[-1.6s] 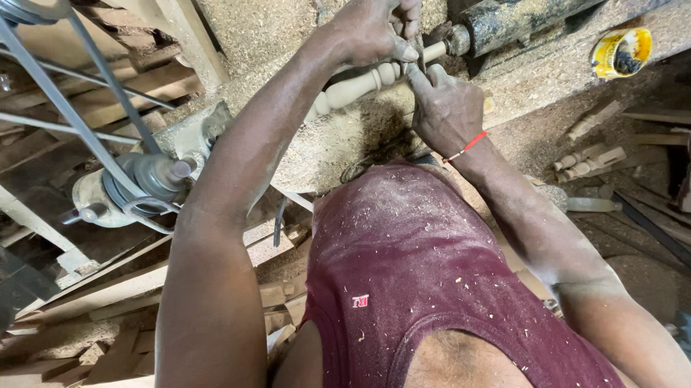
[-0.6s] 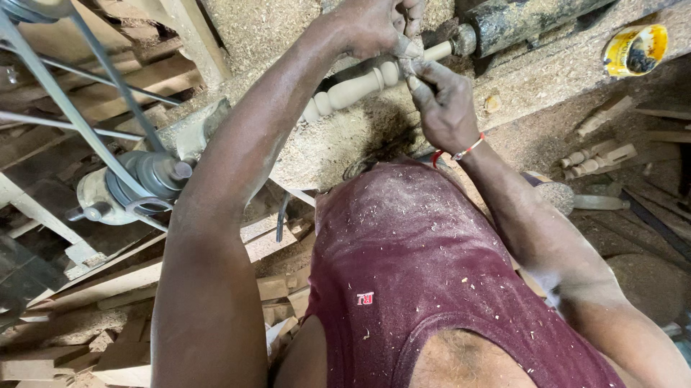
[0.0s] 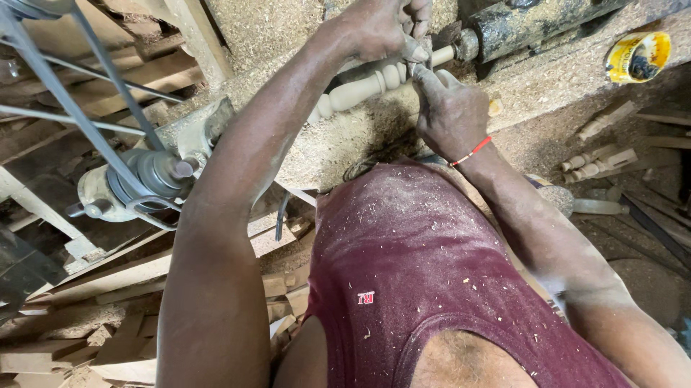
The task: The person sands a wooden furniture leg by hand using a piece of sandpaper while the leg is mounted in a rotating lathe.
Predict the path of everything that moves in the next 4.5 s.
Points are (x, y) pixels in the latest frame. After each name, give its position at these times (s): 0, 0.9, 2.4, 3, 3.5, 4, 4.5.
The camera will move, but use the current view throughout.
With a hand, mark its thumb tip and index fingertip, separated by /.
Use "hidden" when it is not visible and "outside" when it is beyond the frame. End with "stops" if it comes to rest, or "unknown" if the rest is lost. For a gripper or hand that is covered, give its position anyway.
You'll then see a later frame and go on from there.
folded green-backed sandpaper: (421, 54) (461, 38) (442, 41) (436, 62) (442, 66) (442, 65) (443, 60)
left hand: (428, 59)/(416, 40) (455, 38)/(443, 25) (420, 34)/outside (419, 29)/(436, 25) (426, 39)/(432, 48) (438, 53)/(433, 48) (434, 40)/(434, 24)
right hand: (420, 84)/(416, 72) (452, 69)/(449, 62) (439, 68)/(447, 71) (439, 73)/(443, 63) (433, 69)/(448, 65) (431, 82)/(455, 77) (432, 76)/(446, 64)

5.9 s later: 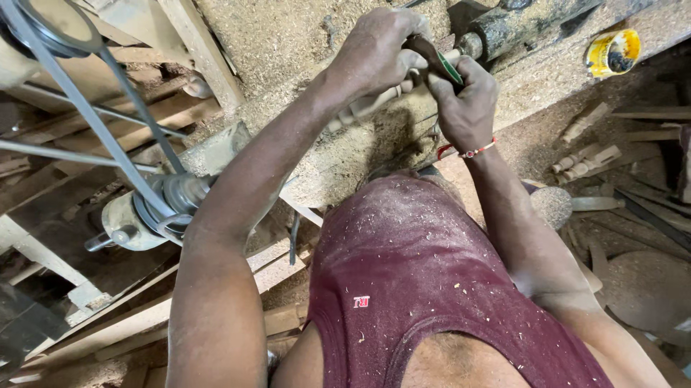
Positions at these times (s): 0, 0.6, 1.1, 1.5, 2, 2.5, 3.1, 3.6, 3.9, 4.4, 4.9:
folded green-backed sandpaper: (435, 59) (426, 65) (431, 52) (424, 60) (423, 59) (413, 68) (406, 78) (400, 79) (401, 82) (414, 73) (421, 73)
left hand: (415, 58)/(418, 49) (403, 55)/(413, 52) (412, 55)/(412, 46) (400, 55)/(408, 55) (405, 66)/(404, 51) (398, 53)/(406, 55) (385, 60)/(407, 61) (386, 66)/(397, 69) (383, 67)/(399, 66) (386, 55)/(401, 62) (405, 51)/(415, 60)
right hand: (439, 77)/(441, 85) (422, 70)/(426, 73) (425, 63)/(430, 65) (425, 66)/(428, 72) (420, 67)/(430, 74) (428, 71)/(427, 72) (416, 86)/(414, 65) (420, 95)/(414, 68) (426, 100)/(415, 71) (424, 79)/(418, 72) (426, 84)/(421, 65)

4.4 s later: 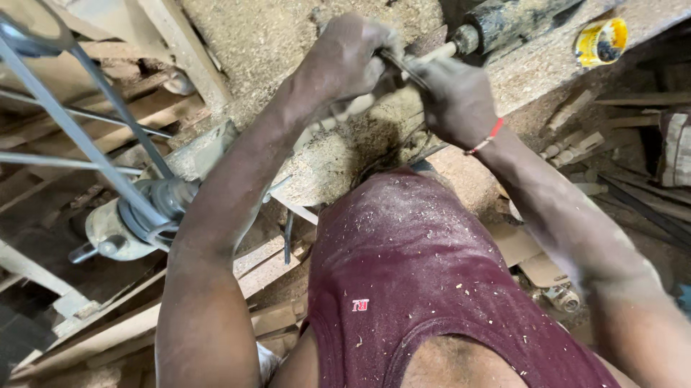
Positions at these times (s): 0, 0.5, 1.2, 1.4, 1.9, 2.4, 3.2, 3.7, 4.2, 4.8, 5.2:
folded green-backed sandpaper: (404, 69) (411, 69) (396, 76) (389, 74) (410, 63) (411, 65) (415, 60) (402, 79) (404, 70) (396, 73) (410, 65)
left hand: (374, 51)/(391, 58) (393, 46)/(405, 55) (386, 63)/(393, 66) (372, 65)/(383, 69) (395, 62)/(395, 55) (387, 54)/(395, 54) (392, 56)/(399, 56) (385, 65)/(396, 64) (387, 69)/(391, 67) (391, 54)/(396, 60) (392, 56)/(391, 60)
right hand: (415, 76)/(409, 68) (417, 81)/(411, 61) (416, 89)/(404, 65) (413, 83)/(401, 65) (408, 70)/(410, 68) (406, 70)/(406, 63) (409, 69)/(410, 65) (408, 93)/(408, 73) (404, 80)/(405, 76) (406, 83)/(408, 76) (409, 72)/(407, 72)

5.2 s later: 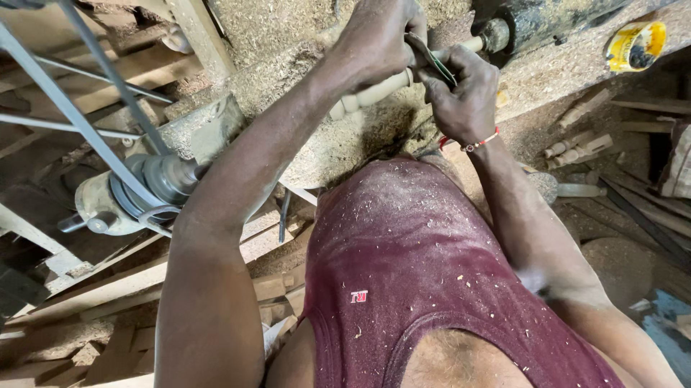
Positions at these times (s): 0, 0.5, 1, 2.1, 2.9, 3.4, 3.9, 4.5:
folded green-backed sandpaper: (432, 60) (436, 50) (432, 67) (401, 77) (412, 73) (410, 73) (412, 74) (385, 82)
left hand: (414, 49)/(412, 52) (409, 41)/(413, 35) (399, 49)/(433, 22) (378, 54)/(393, 60) (392, 50)/(400, 60) (389, 48)/(395, 58) (393, 45)/(394, 55) (384, 79)/(390, 66)
right hand: (430, 67)/(428, 68) (429, 57)/(429, 56) (435, 75)/(436, 67) (422, 83)/(409, 71) (421, 80)/(416, 72) (422, 89)/(416, 65) (416, 76)/(411, 65) (402, 102)/(397, 76)

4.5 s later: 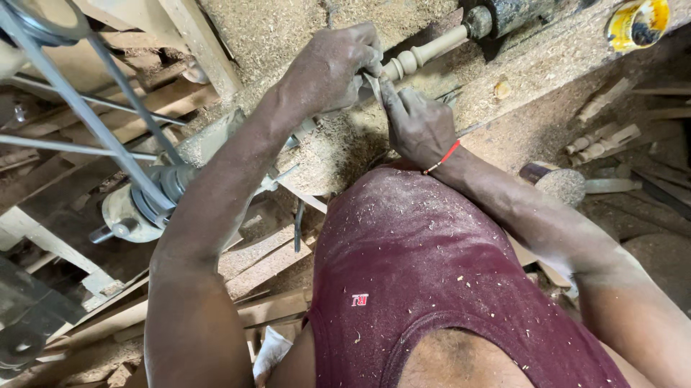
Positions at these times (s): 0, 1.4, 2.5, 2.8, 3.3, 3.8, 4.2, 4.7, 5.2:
folded green-backed sandpaper: (374, 86) (411, 127) (383, 93) (384, 91) (381, 88) (385, 87) (386, 85) (383, 86) (372, 91)
left hand: (372, 84)/(376, 71) (382, 49)/(376, 60) (371, 66)/(381, 61) (377, 59)/(386, 60) (389, 61)/(380, 56) (388, 58)/(383, 58) (385, 55)/(388, 56) (388, 58)/(383, 56) (378, 53)/(370, 56)
right hand: (393, 104)/(385, 79) (428, 149)/(431, 119) (397, 103)/(393, 79) (400, 101)/(396, 79) (400, 107)/(392, 69) (400, 95)/(397, 66) (394, 93)/(396, 63) (402, 93)/(396, 66) (395, 105)/(382, 68)

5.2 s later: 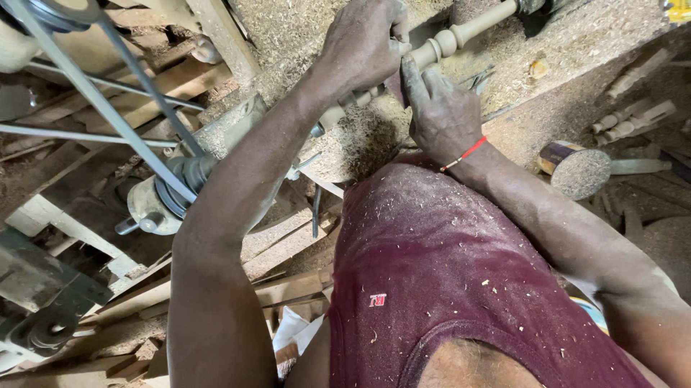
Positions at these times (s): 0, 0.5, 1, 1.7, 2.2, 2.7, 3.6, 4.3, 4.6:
folded green-backed sandpaper: (397, 82) (390, 83) (405, 75) (426, 50) (410, 53) (404, 64) (403, 64) (406, 62) (413, 58)
left hand: (404, 41)/(396, 45) (391, 52)/(385, 48) (409, 37)/(399, 36) (403, 47)/(394, 26) (410, 69)/(396, 27) (394, 74)/(395, 31) (386, 67)/(386, 53) (407, 73)/(398, 35) (402, 64)/(390, 48)
right hand: (421, 96)/(409, 57) (414, 97)/(402, 62) (425, 87)/(416, 48) (430, 74)/(437, 62) (404, 80)/(418, 55) (391, 88)/(404, 61) (395, 91)/(401, 56) (391, 85)/(398, 58) (399, 82)/(404, 52)

